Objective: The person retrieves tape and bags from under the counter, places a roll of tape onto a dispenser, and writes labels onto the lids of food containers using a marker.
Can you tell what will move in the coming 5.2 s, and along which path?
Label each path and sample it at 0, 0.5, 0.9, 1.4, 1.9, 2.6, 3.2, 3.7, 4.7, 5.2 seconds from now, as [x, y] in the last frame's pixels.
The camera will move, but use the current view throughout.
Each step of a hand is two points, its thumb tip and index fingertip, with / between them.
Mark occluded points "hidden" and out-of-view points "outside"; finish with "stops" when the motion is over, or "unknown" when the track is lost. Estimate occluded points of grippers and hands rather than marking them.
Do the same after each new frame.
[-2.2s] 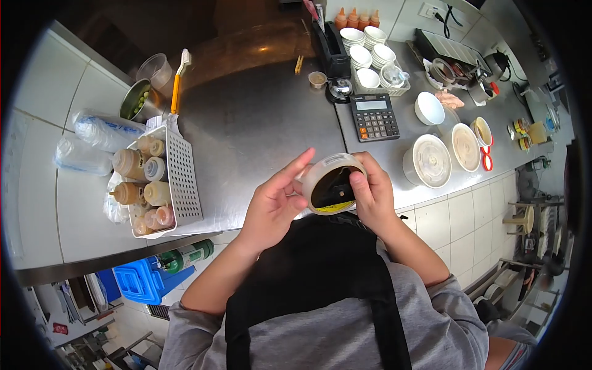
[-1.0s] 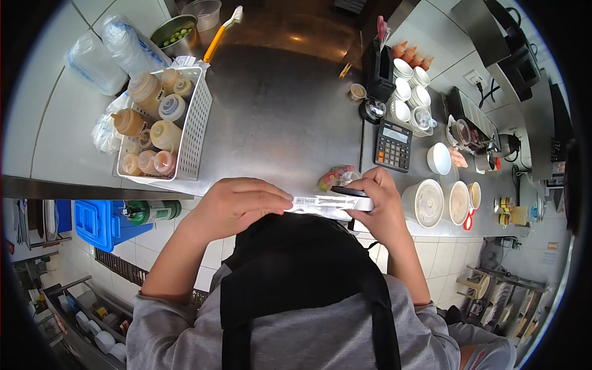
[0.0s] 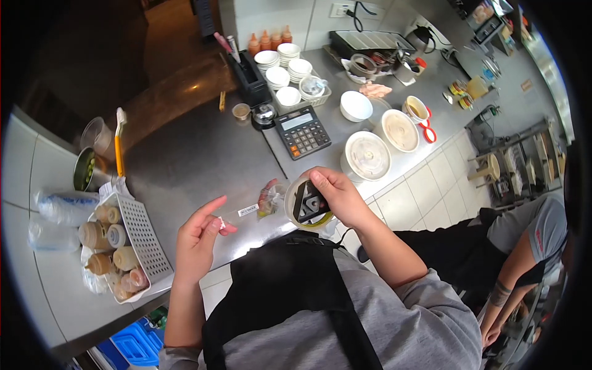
roll of clear tape: [309, 202] [312, 237] [299, 175] [251, 63] [246, 65] stops
tape strip with white label: [248, 211] [255, 237] [258, 197] [257, 78] [253, 68] [262, 86] [272, 103] [269, 96] [235, 252] [203, 289]
small clear bag of condiments: [271, 198] [271, 198] [271, 198] [271, 198] [271, 198] hidden hidden hidden [258, 199] [254, 180]
left hand: [218, 221]/[223, 200] [232, 233]/[241, 228] [238, 203]/[243, 202] [263, 82]/[262, 83] [261, 71]/[259, 73] [269, 93]/[267, 95] [280, 112]/[277, 112] [270, 111]/[270, 111] [240, 251]/[234, 234] [198, 288]/[199, 283]
right hand: [311, 174]/[299, 186] [302, 236]/[300, 224] [306, 178]/[293, 166] [253, 56]/[242, 57] [246, 56]/[240, 54] [259, 55]/[242, 54] [257, 85]/[274, 92] [262, 74]/[269, 82] [271, 201]/[252, 193] [251, 213]/[232, 192]

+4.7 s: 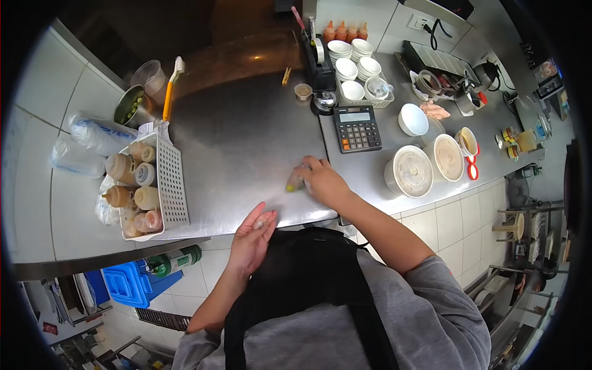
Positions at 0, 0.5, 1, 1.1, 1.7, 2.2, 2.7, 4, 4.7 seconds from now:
tape strip with white label: [260, 223] [214, 249] [222, 289] [224, 288] [242, 285] [245, 284] [238, 326] hidden hidden
small clear bag of condiments: [297, 179] [300, 160] [306, 160] stops
left hand: [266, 224]/[265, 205] [210, 247]/[213, 243] [223, 290]/[216, 284] [222, 292]/[215, 288] [239, 285]/[240, 281] [254, 282]/[250, 279] [245, 336]/[237, 331] outside outside
right hand: [310, 185]/[294, 172] [288, 190]/[276, 165] [334, 68]/[339, 69] [331, 66]/[337, 65] [329, 64]/[333, 66] [238, 237]/[227, 233] [239, 324]/[236, 320] [314, 291]/[311, 283] [313, 275]/[311, 271]

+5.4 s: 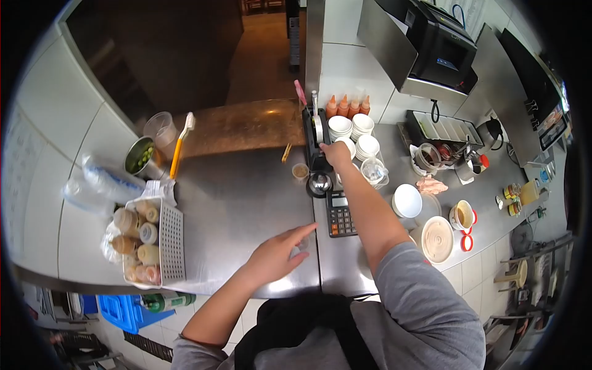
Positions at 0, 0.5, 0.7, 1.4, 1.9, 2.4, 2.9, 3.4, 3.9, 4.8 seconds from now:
left hand: [307, 253]/[315, 225] [328, 157]/[314, 152] [327, 159]/[313, 151] [393, 210]/[384, 191] [382, 241]/[378, 226] [333, 164]/[327, 154] [337, 203]/[321, 192] [333, 220]/[320, 213] [405, 235]/[408, 219] [425, 223]/[424, 215]
right hand: [322, 144]/[327, 151] [330, 223]/[336, 230] [329, 224]/[334, 233] [424, 278]/[423, 283] [407, 274]/[402, 276] [414, 272]/[421, 263] [378, 218]/[382, 208] [321, 162]/[335, 155] [461, 201]/[466, 200] [461, 244]/[454, 235]

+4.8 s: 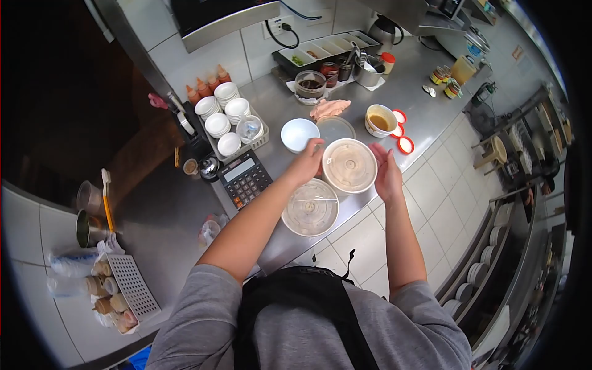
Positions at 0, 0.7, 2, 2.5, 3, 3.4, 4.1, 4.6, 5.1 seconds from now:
taller lidded food container: [350, 166] [251, 251] [196, 235] [196, 235] [200, 238] [218, 241] [221, 239] stops
marker pen: [174, 102] [174, 102] [175, 101] [194, 257] [208, 238] [210, 228] [203, 225] [210, 223] [214, 223]
black marker cap: hidden hidden hidden [186, 261] [172, 233] [189, 231] stops
left hand: [324, 150]/[323, 142] [229, 264]/[223, 238] [181, 259]/[179, 253] [187, 266]/[184, 253] [181, 233]/[178, 236] [201, 235]/[195, 237] stops
right hand: [386, 151]/[373, 145] [275, 234]/[266, 213] [170, 101]/[180, 98] [185, 262]/[188, 251] [200, 231]/[200, 227] [196, 225]/[203, 229] [195, 215]/[199, 229] [197, 225]/[204, 228] [200, 228]/[210, 230]

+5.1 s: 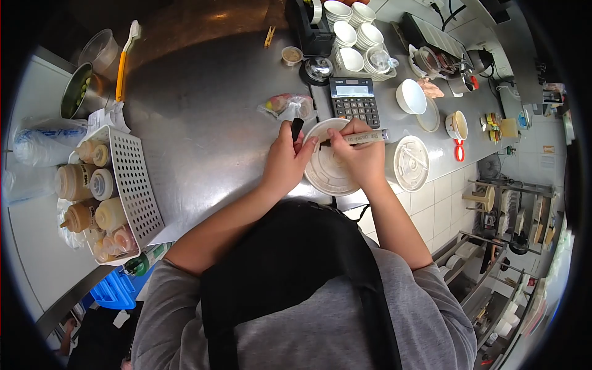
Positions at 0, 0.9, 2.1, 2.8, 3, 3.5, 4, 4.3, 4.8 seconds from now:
shorter lidded food container: [411, 163] [411, 163] [411, 163] [411, 163] [411, 163] [415, 166] [410, 177] stops
taller lidded food container: [335, 157] [333, 157] [333, 156] [329, 149] [332, 143] stops
marker pen: [357, 138] [363, 141] [374, 136] [426, 135] [466, 168] [447, 162] [437, 168] [426, 167] [428, 166]
black marker cap: [297, 128] [294, 128] [294, 128] [293, 123] [296, 117] [412, 167] [398, 188] stops
left hand: [315, 139]/[299, 136] [316, 140]/[301, 138] [316, 139]/[302, 138] [314, 132]/[302, 131] [317, 119]/[306, 117] [412, 186]/[407, 164] [395, 201]/[398, 183] stops
right hand: [328, 135]/[340, 143] [337, 139]/[349, 145] [356, 129]/[364, 138] [402, 119]/[400, 131] [470, 153]/[460, 159] [446, 148]/[439, 154] [427, 159]/[426, 169] [416, 158]/[417, 168] [420, 159]/[420, 168]

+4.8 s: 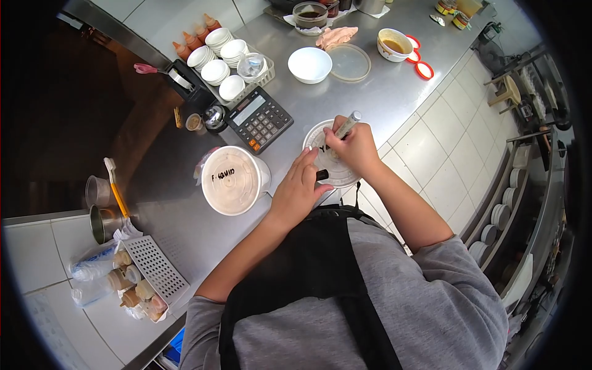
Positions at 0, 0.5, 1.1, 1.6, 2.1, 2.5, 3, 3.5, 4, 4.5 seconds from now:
marker pen: [344, 129] [360, 125] [366, 126] [376, 113] [365, 124] [361, 121] [376, 112] [322, 173] [249, 248] [203, 225]
black marker cap: [322, 175] [321, 175] [317, 173] [313, 170] [319, 176] [320, 179] [312, 177] [289, 200] hidden hidden
right hand: [326, 130]/[338, 137] [339, 126]/[350, 136] [341, 126]/[350, 134] [351, 110]/[361, 125] [343, 127]/[353, 138] [338, 125]/[348, 136] [357, 103]/[361, 119] [280, 193]/[297, 192] [251, 261]/[261, 246] [358, 174]/[371, 170]

